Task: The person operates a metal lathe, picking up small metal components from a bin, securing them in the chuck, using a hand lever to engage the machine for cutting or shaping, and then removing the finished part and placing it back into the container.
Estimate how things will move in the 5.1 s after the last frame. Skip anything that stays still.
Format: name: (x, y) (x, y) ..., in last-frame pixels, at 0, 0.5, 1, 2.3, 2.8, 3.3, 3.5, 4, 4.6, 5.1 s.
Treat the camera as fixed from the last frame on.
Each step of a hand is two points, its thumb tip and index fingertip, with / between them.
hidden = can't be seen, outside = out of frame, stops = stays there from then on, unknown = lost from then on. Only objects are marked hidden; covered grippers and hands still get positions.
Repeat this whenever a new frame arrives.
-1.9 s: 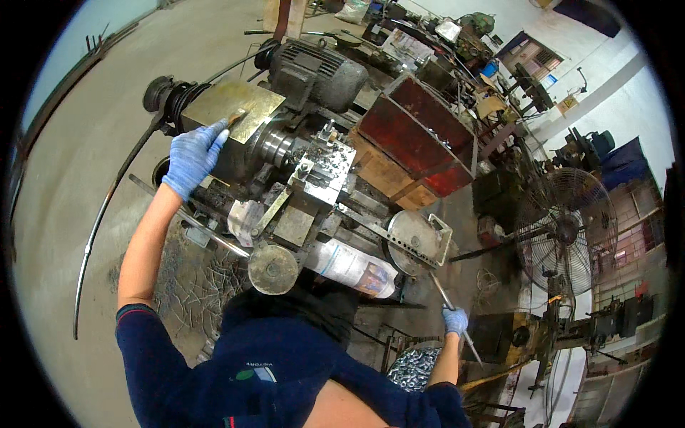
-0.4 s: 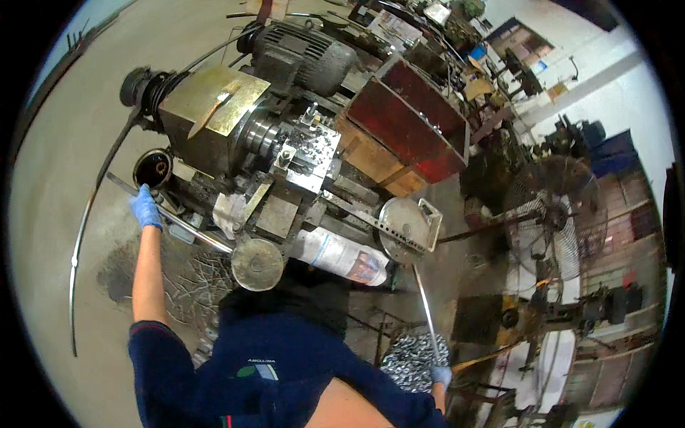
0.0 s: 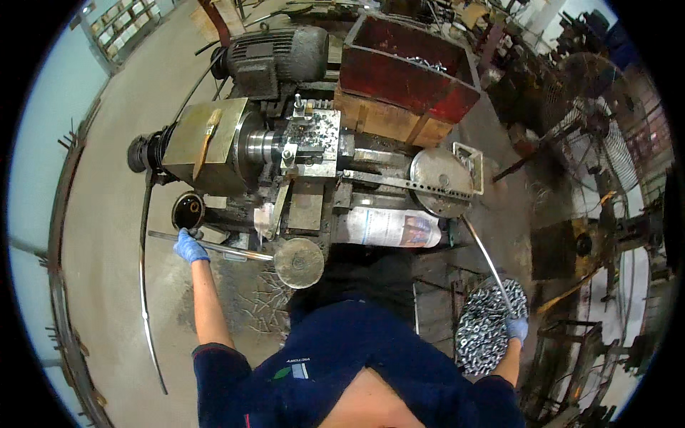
steel feed lever on large disc: (492, 270) (488, 268) (485, 270) (484, 272) (482, 272) (487, 262) (507, 231) (513, 196) stops
left hand: (183, 226)/(188, 227) (182, 227)/(186, 227) (181, 227)/(186, 226) (180, 226)/(185, 226) (180, 227)/(186, 226) (177, 229)/(182, 228) (181, 231)/(187, 232) (189, 241)/(195, 243) (240, 249)/(236, 249) (161, 248)/(159, 245)
right hand: (509, 318)/(516, 324) (507, 320)/(514, 327) (504, 326)/(512, 330) (500, 328)/(507, 332) (500, 328)/(505, 335) (484, 268)/(492, 266) (504, 233)/(512, 231) (475, 220)/(495, 209) (454, 229)/(461, 226) (284, 155)/(299, 140)

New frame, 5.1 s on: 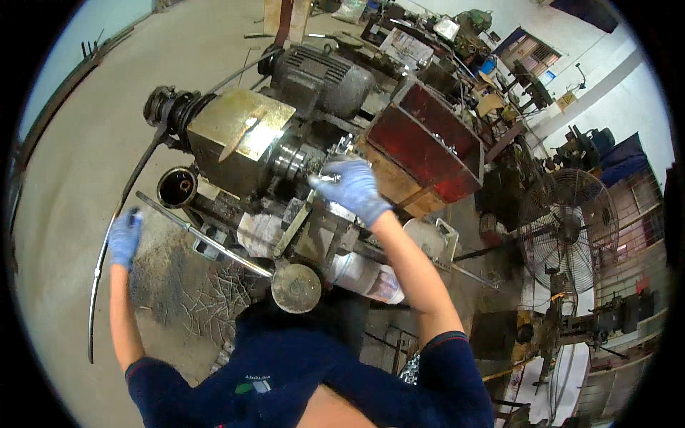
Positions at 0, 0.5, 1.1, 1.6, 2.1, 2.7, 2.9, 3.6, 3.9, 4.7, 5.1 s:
long chuck clamping lever: (105, 244) (128, 242) (135, 221) (142, 205) (148, 168) (155, 171) (158, 173) (146, 180) (139, 174) (141, 191) (154, 269)
small shiny metal fitting: (309, 169) (298, 165) (303, 162) (453, 135) hidden hidden hidden hidden hidden hidden hidden
left hand: (139, 217)/(136, 212) (125, 231)/(124, 246) (145, 221)/(136, 224) (150, 208)/(143, 212) (175, 182)/(171, 189) (196, 178)/(189, 187) (189, 181)/(184, 191) (140, 200)/(138, 209) (134, 198)/(131, 204) (138, 202)/(131, 206) (321, 235)/(319, 228)
right hand: (314, 183)/(328, 175) (278, 176)/(296, 168) (287, 175)/(308, 168) (415, 148)/(429, 142) (416, 322)/(421, 322) (428, 345)/(434, 352) (430, 345)/(435, 352) (426, 355)/(433, 356) (425, 356)/(431, 353) (427, 346)/(432, 351) (399, 324)/(408, 304)

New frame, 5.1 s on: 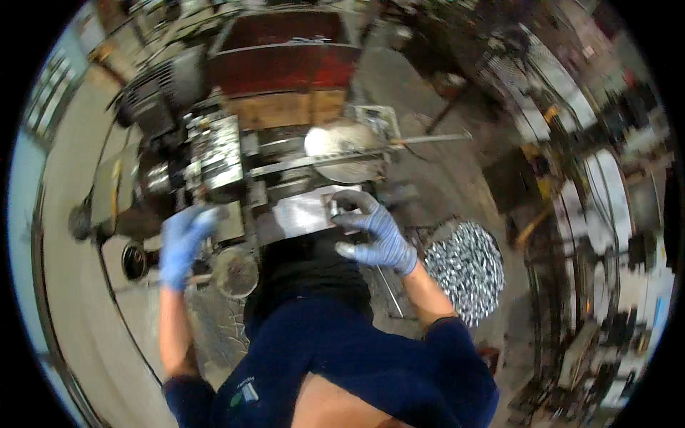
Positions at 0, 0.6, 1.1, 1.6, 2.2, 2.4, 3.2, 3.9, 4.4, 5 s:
wooden-handled brush: (116, 188) (116, 188) (116, 188) (116, 188) (116, 188) (116, 188) (116, 188) (108, 185) (171, 186) (111, 203)
long chuck clamping lever: (121, 321) (121, 321) (121, 321) (139, 353) (141, 353) (139, 346) (118, 356) stops
small shiny metal fitting: (334, 208) (258, 223) (202, 205) (175, 176) hidden hidden (174, 175) stops
left hand: (205, 220)/(209, 214) (261, 209)/(266, 216) (197, 210)/(208, 217) (130, 347)/(133, 353) (151, 356)/(152, 365) (147, 360)/(146, 363) (104, 249)/(87, 240) (107, 179)/(107, 188) (170, 190)/(172, 187) (108, 214)/(104, 207)
right hand: (343, 249)/(339, 221) (273, 251)/(267, 233) (214, 226)/(217, 211) (181, 196)/(192, 174) (171, 200)/(178, 176) (175, 200)/(186, 178) (212, 205)/(219, 191) (306, 221)/(309, 215) (319, 219)/(320, 215) (348, 191)/(351, 188)

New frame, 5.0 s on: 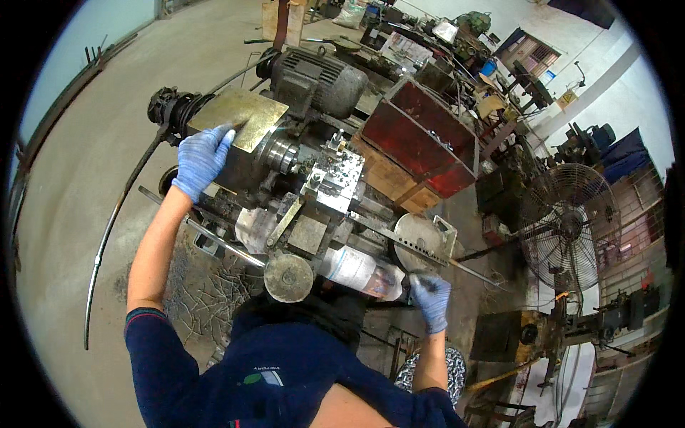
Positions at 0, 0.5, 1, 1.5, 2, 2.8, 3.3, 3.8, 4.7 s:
steel feed lever on large disc: (477, 275) (477, 277) (466, 315) (463, 322) (451, 331) (448, 332) (447, 332) stops
left hand: (231, 135)/(229, 125) (153, 211)/(153, 215) (201, 241)/(198, 238) (159, 215)/(161, 221) (166, 190)/(169, 202) (167, 191)/(171, 201) (166, 191)/(170, 198) stops
right hand: (412, 278)/(415, 278) (463, 283)/(477, 272) (452, 309)/(465, 306) (467, 344)/(474, 346) (456, 375)/(463, 379) (453, 380)/(459, 384) (450, 379)/(460, 385) (449, 381)/(457, 387) (445, 386)/(453, 391)

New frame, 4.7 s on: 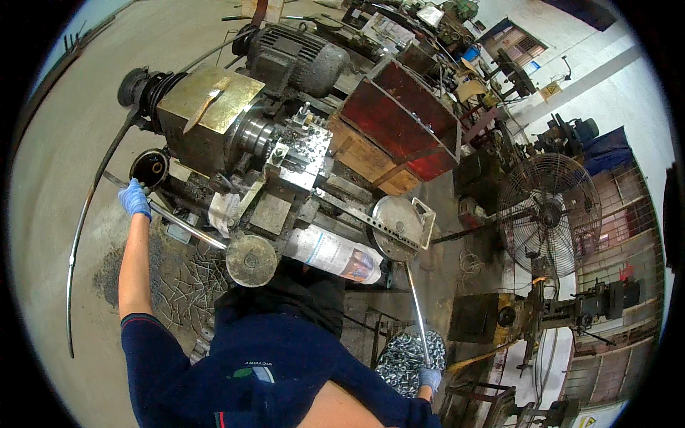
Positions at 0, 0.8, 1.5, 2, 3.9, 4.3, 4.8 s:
steel feed lever on large disc: (418, 316) (419, 318) (417, 318) (439, 292) (453, 254) stops
long chuck clamping lever: (78, 231) (78, 231) (78, 231) (78, 231) (105, 210) stops
small shiny metal fitting: (272, 141) (272, 141) (272, 141) (272, 141) (262, 138) (264, 137) (407, 113)
left hand: (134, 176)/(135, 181) (135, 175)/(137, 181) (135, 176)/(136, 180) (133, 181)/(135, 185) (109, 211)/(101, 226) (115, 216)/(103, 223) (136, 162)/(126, 149)
right hand: (423, 369)/(431, 374) (421, 371)/(427, 376) (419, 365)/(426, 370) (435, 294)/(442, 296) (244, 155)/(265, 146) (254, 143)/(277, 143) (383, 132)/(401, 122)

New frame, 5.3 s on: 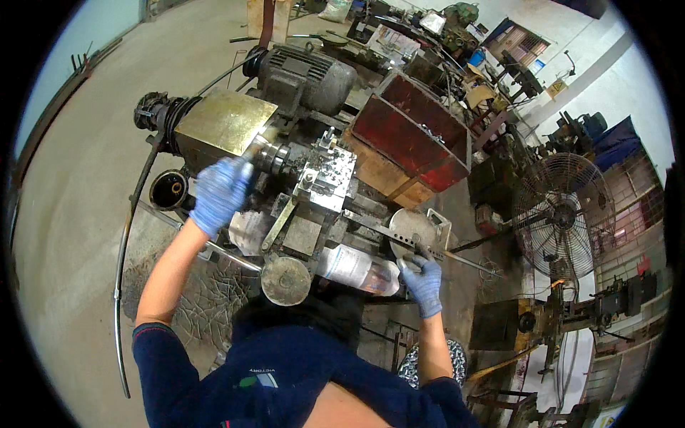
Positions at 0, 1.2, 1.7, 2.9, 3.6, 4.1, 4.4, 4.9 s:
wooden-handled brush: (250, 152) (229, 127) stops
long chuck clamping lever: (119, 267) (119, 267) (119, 267) (119, 267) (119, 267) (119, 267) (124, 254) (118, 265)
small shiny metal fitting: hidden hidden hidden (390, 278) (330, 237) (291, 164) (287, 162) hidden
left hand: (248, 165)/(249, 151) (184, 148)/(179, 136) (217, 171)/(216, 159) (373, 269)/(364, 258) (317, 245)/(312, 229) (119, 244)/(111, 241) (133, 248)/(123, 248) (124, 272)/(118, 275)
right hand: (400, 262)/(406, 257) (445, 348)/(445, 357) (418, 348)/(425, 352) (378, 300)/(385, 288) (326, 262)/(331, 249) (283, 184)/(302, 173) (277, 180)/(292, 171) (270, 183)/(292, 172)

